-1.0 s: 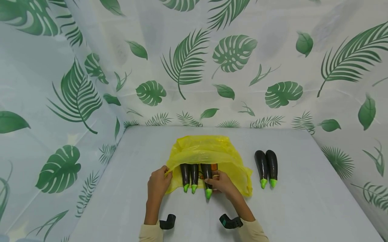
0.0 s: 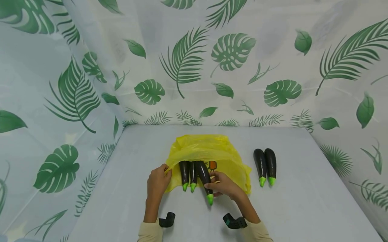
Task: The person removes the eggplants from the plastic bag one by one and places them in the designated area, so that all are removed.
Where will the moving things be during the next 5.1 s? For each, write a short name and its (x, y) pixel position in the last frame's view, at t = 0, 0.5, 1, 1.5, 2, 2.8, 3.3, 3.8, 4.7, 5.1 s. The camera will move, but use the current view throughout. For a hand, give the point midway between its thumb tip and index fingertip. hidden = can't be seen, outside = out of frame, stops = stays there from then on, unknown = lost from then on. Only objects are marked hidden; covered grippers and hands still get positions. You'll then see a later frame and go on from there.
dark purple eggplant: (205, 180) (203, 182) (202, 183) (205, 182) (215, 168) (256, 153) (278, 156) (280, 158) (284, 163) (284, 164)
right hand: (213, 181) (211, 183) (211, 184) (214, 182) (224, 169) (266, 155) (286, 160) (287, 162) (292, 166) (293, 167)

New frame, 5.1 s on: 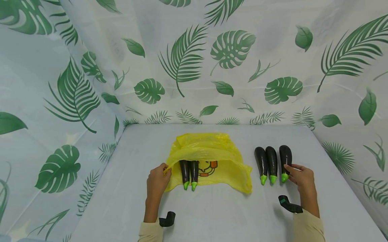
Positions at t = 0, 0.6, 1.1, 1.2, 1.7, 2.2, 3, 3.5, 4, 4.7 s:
right hand: (295, 165) (292, 165) (291, 165) (291, 165) (291, 165) (292, 166) (294, 167) (296, 165) (291, 158) (259, 162)

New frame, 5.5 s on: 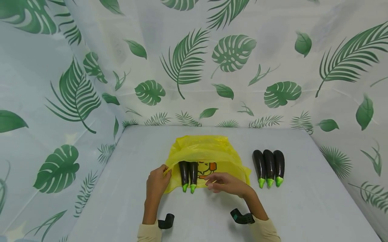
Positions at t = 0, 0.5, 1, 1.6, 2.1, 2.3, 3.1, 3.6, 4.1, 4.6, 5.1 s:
dark purple eggplant: (193, 175) (193, 175) (193, 175) (193, 175) (193, 175) (193, 175) (193, 175) (193, 175) (196, 175) (198, 177) (199, 180)
right hand: (213, 181) (213, 173) (209, 171) (204, 170) (202, 174) (201, 174) (199, 173) (199, 173) (202, 171) (204, 174) (207, 179)

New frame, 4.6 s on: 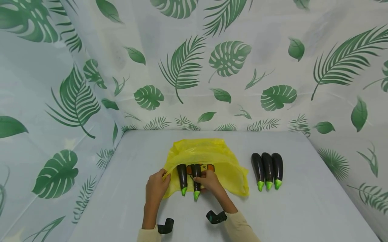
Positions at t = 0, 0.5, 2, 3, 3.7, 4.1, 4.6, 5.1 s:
dark purple eggplant: (196, 180) (198, 183) (223, 179) (261, 164) (281, 166) (285, 167) (290, 167) (291, 170)
right hand: (202, 178) (206, 182) (230, 177) (269, 165) (289, 168) (294, 168) (296, 168) (299, 171)

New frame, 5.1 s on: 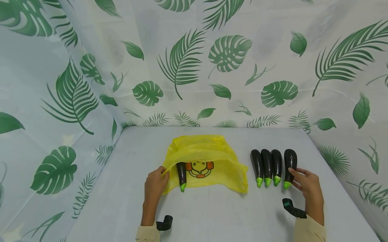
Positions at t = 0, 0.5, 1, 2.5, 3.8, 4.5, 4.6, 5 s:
right hand: (298, 168) (298, 169) (297, 168) (300, 169) (251, 160) (212, 176) (210, 176) (205, 172)

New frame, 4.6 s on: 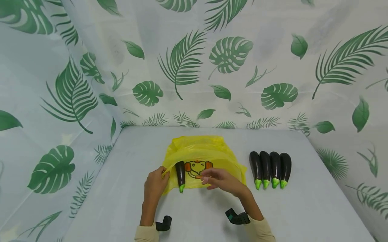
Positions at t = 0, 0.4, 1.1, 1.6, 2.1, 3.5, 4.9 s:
dark purple eggplant: (181, 175) (181, 175) (181, 175) (181, 175) (181, 175) (184, 178) (192, 184)
right hand: (209, 177) (205, 173) (195, 168) (191, 166) (187, 167) (189, 170) (200, 182)

